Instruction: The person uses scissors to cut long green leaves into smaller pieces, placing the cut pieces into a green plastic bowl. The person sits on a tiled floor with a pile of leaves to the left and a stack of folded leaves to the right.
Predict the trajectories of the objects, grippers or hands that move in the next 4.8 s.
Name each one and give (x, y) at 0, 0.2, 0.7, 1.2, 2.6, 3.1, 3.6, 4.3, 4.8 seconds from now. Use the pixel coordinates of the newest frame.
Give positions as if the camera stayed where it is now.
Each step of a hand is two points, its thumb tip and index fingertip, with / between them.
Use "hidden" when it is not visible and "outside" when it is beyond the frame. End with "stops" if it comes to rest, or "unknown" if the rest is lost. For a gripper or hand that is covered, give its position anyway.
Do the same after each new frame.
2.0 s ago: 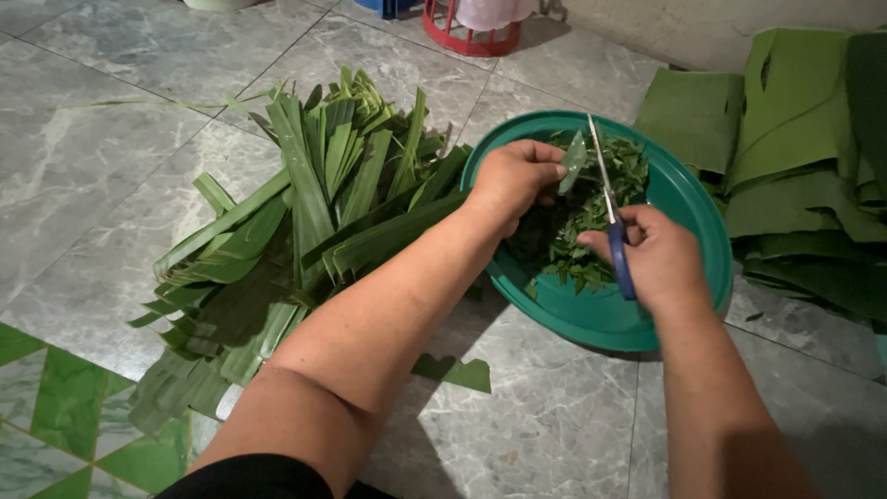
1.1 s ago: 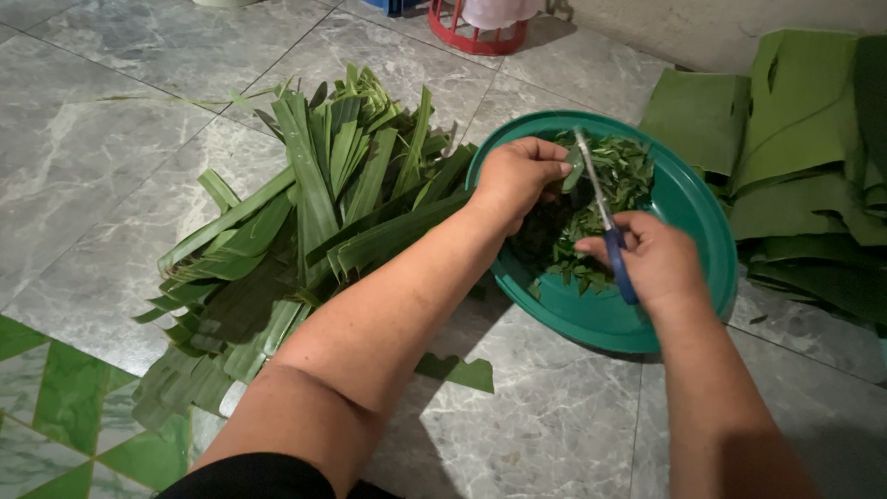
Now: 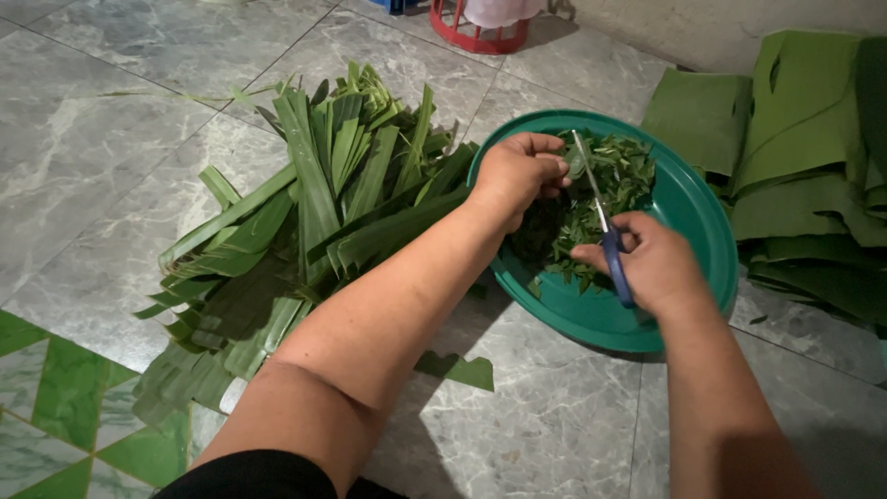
blue-handled scissors: (603, 225) (606, 222) (601, 223) (600, 225) (612, 218) (610, 212) (626, 208) stops
wide dark green leaf strip: (402, 226) (402, 226) (402, 226) (402, 226) (402, 226) (388, 219) (401, 209) (385, 207) (393, 199)
left hand: (561, 163)/(562, 145) (563, 162)/(564, 145) (561, 159)/(561, 143) (558, 154)/(553, 138) (568, 145)/(566, 130) (505, 164)/(503, 159) (521, 165)/(529, 154) (512, 146)/(506, 139) (516, 131)/(519, 129)
right hand: (574, 256)/(612, 231) (579, 247)/(606, 230) (577, 257)/(607, 235) (574, 263)/(613, 229) (583, 242)/(618, 222) (584, 238)/(619, 220) (591, 230)/(620, 220) stops

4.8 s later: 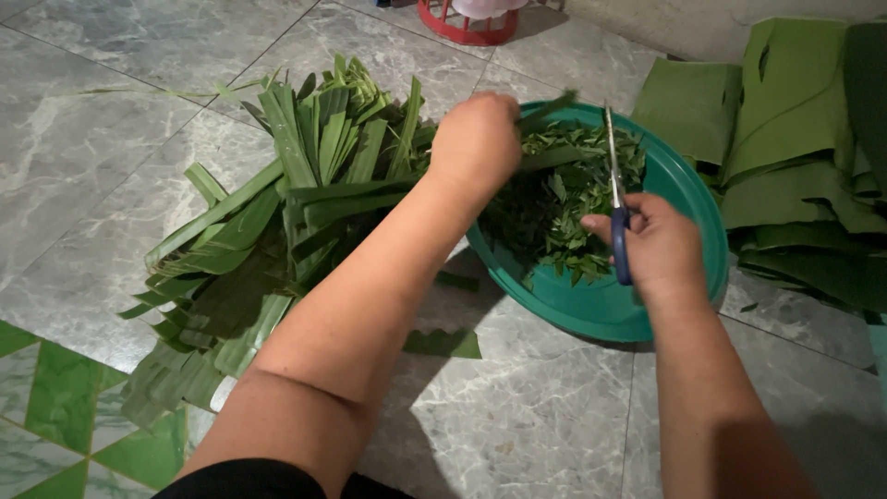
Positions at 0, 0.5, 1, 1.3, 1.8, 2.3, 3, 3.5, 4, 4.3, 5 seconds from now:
blue-handled scissors: (617, 200) (611, 202) (616, 202) (622, 200) (612, 205) (606, 208) (605, 211) (601, 213) (598, 216) (606, 213) (607, 213)
long narrow green leaf strip: hidden (533, 187) (545, 228) (535, 235) (532, 240) (528, 242) (528, 243) (526, 243) (522, 243) (534, 257) (523, 253)
left hand: (507, 124)/(510, 122) (568, 144)/(569, 156) (573, 172)/(574, 177) (568, 173)/(571, 179) (574, 174)/(573, 183) (574, 168)/(576, 175) (572, 164)/(573, 170) (569, 159)/(570, 170) (566, 152)/(568, 161) (572, 163)/(573, 168) (568, 160)/(572, 163)
right hand: (583, 221)/(610, 209) (588, 221)/(598, 211) (590, 224)/(606, 213) (596, 221)/(613, 210) (584, 232)/(613, 217) (579, 238)/(612, 220) (577, 237)/(607, 222) (572, 246)/(604, 227) (571, 249)/(603, 225) (582, 239)/(607, 224) (581, 239)/(605, 227)

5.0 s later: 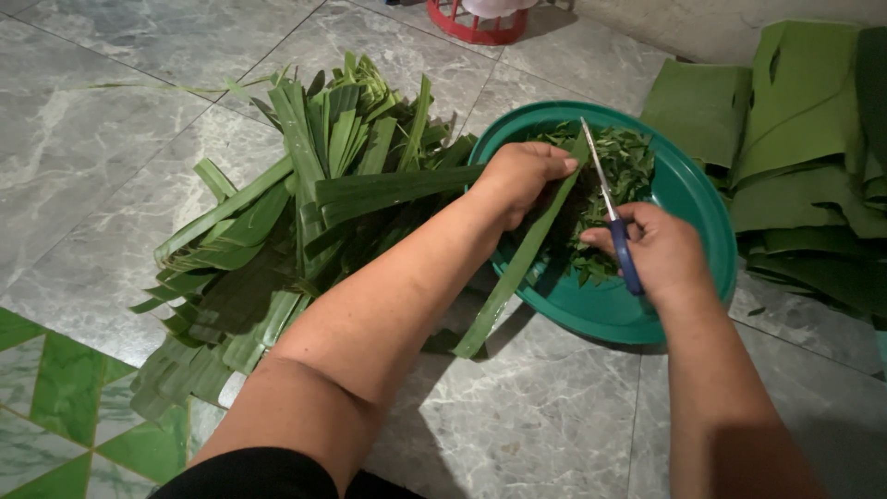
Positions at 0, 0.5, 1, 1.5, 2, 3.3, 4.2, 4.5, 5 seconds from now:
long narrow green leaf strip: (527, 252) (530, 255) (537, 243) (536, 243) (542, 240) (538, 230) (545, 225) stops
left hand: (573, 160)/(577, 162) (570, 156)/(573, 160) (567, 161)/(570, 162) (569, 159)/(573, 155) (572, 166)/(577, 160) (568, 153)/(566, 145) stops

